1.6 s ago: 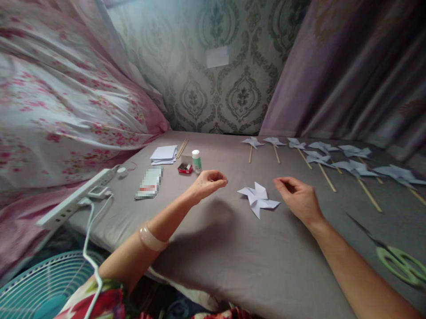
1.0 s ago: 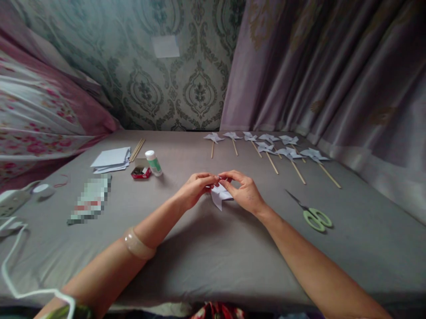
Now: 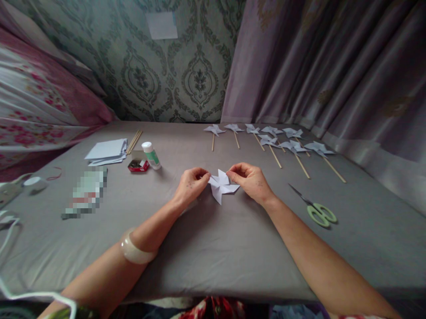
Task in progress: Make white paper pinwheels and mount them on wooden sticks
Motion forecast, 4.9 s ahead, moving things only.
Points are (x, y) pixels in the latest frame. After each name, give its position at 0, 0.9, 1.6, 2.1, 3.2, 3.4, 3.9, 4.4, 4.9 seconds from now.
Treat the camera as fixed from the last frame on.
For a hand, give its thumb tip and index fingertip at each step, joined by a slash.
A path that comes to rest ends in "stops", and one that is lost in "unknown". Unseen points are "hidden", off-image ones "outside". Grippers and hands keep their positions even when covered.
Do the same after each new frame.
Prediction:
white paper pinwheel: (220, 186) (222, 187) (215, 175) (212, 177) (217, 173) stops
left hand: (212, 175)/(213, 179) (215, 179)/(215, 178) (209, 165)/(203, 167) (207, 163)/(207, 168) (219, 172)/(219, 173) stops
right hand: (225, 173)/(229, 174) (228, 174)/(228, 173) (221, 175)/(221, 177) (218, 180)/(217, 180) (220, 175)/(220, 177) stops

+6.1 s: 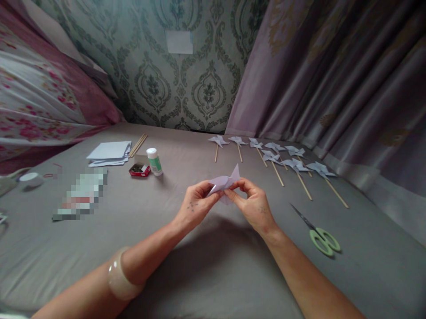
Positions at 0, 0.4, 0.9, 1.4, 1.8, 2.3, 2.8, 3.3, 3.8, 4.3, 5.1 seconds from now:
white paper pinwheel: (224, 184) (225, 185) (225, 187) (223, 191) (223, 192) (223, 191) (222, 192) (224, 190) (223, 189) (224, 195) (224, 195)
left hand: (228, 193)/(228, 189) (229, 193)/(227, 187) (229, 194)/(225, 191) (227, 195)/(222, 196) (226, 195)/(219, 198) (226, 195)/(222, 197) (226, 196)/(224, 195) (225, 194)/(224, 191) (220, 190)/(221, 188) (221, 193)/(224, 191) (220, 192)/(225, 192)
right hand: (226, 189)/(230, 190) (224, 189)/(236, 170) (223, 191)/(222, 189) (223, 193)/(222, 191) (222, 193)/(221, 192) (222, 193)/(221, 190) (222, 194)/(220, 191) (224, 191)/(221, 189) (227, 191)/(229, 189) (228, 194)/(225, 192) (228, 193)/(226, 193)

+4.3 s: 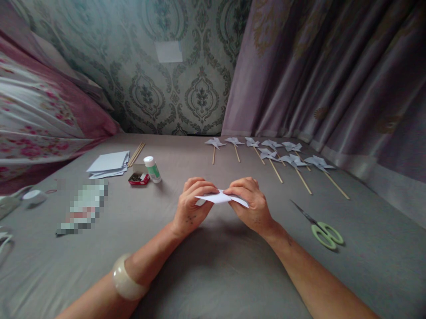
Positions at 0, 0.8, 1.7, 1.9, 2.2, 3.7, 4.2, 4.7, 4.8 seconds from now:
white paper pinwheel: (221, 198) (222, 197) (228, 188) (228, 189) (228, 190) (228, 190) (226, 192) stops
wooden stick: hidden hidden hidden hidden hidden hidden (124, 138) (75, 121) (71, 121)
left hand: (218, 196)/(221, 194) (217, 195)/(222, 194) (209, 185)/(210, 185) (164, 147)/(168, 153) (128, 150)/(132, 150) unknown
right hand: (226, 196)/(222, 195) (225, 195)/(223, 195) (226, 192)/(226, 187) (227, 190)/(228, 188) (227, 191)/(228, 189) (227, 191)/(229, 189) (225, 191)/(225, 189) stops

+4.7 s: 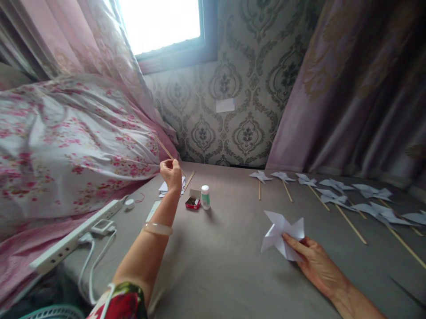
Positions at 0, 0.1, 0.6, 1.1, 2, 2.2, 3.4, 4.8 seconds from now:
white paper pinwheel: (282, 234) (282, 234) (283, 232) (293, 228) (346, 252) (347, 259) (332, 253) (316, 227)
wooden stick: (169, 155) (169, 156) (218, 184) (259, 228) (291, 251) (298, 260) (297, 261) (288, 252)
left hand: (175, 160)/(173, 161) (176, 162)/(174, 162) (221, 186)/(221, 183) (264, 224)/(263, 220) (296, 260)/(297, 251) (303, 270)/(307, 261) (305, 272)/(308, 263) (297, 261)/(297, 252)
right hand: (283, 235)/(279, 232) (283, 236)/(280, 233) (284, 235)/(279, 231) (295, 232)/(289, 228) (339, 238)/(333, 247) (337, 240)/(334, 251) (324, 239)/(329, 247) (321, 234)/(315, 228)

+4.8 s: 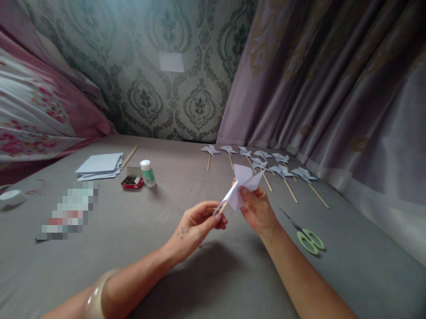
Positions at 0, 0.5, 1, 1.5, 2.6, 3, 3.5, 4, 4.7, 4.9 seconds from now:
white paper pinwheel: (240, 186) (229, 172) (225, 156) (225, 155) (225, 158) (226, 158) (226, 159) (226, 158) (222, 169) (211, 187)
wooden stick: (219, 211) (215, 211) (220, 186) (221, 180) (221, 174) (222, 174) (223, 174) (222, 175) (222, 207) (213, 224)
left hand: (224, 216)/(226, 209) (222, 201)/(222, 194) (225, 176)/(222, 173) (226, 159)/(225, 156) (225, 162)/(228, 163) (228, 163)/(229, 164) (226, 165)/(228, 170) (226, 163)/(224, 170) (223, 171)/(219, 182) (215, 188)/(211, 197)
right hand: (241, 190)/(240, 187) (230, 174)/(227, 172) (224, 155)/(222, 155) (223, 156)/(221, 155) (224, 159)/(223, 159) (226, 160)/(225, 160) (225, 159)/(223, 160) (224, 157)/(222, 159) (217, 167)/(215, 174) (207, 182)/(208, 191)

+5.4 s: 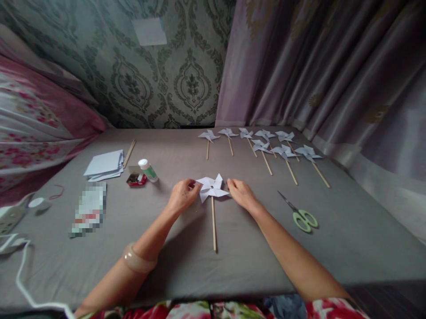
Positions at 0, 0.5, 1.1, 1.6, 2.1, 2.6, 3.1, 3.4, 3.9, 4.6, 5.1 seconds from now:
left hand: (201, 185)/(199, 185) (205, 192)/(206, 188) (205, 192)/(206, 189) (205, 191)/(208, 189) (206, 192)/(209, 189) (206, 183)/(206, 177) (208, 181)/(213, 178) (209, 183)/(214, 179) (209, 183)/(215, 180) (213, 185)/(216, 186) (208, 183)/(213, 178)
right hand: (227, 179)/(224, 189) (224, 192)/(221, 185) (222, 193)/(222, 182) (222, 193)/(221, 183) (218, 196)/(219, 184) (216, 196)/(220, 182) (215, 198)/(216, 194) (215, 197)/(215, 195) (215, 196)/(214, 195) (216, 191)/(216, 192) (215, 192)/(216, 192)

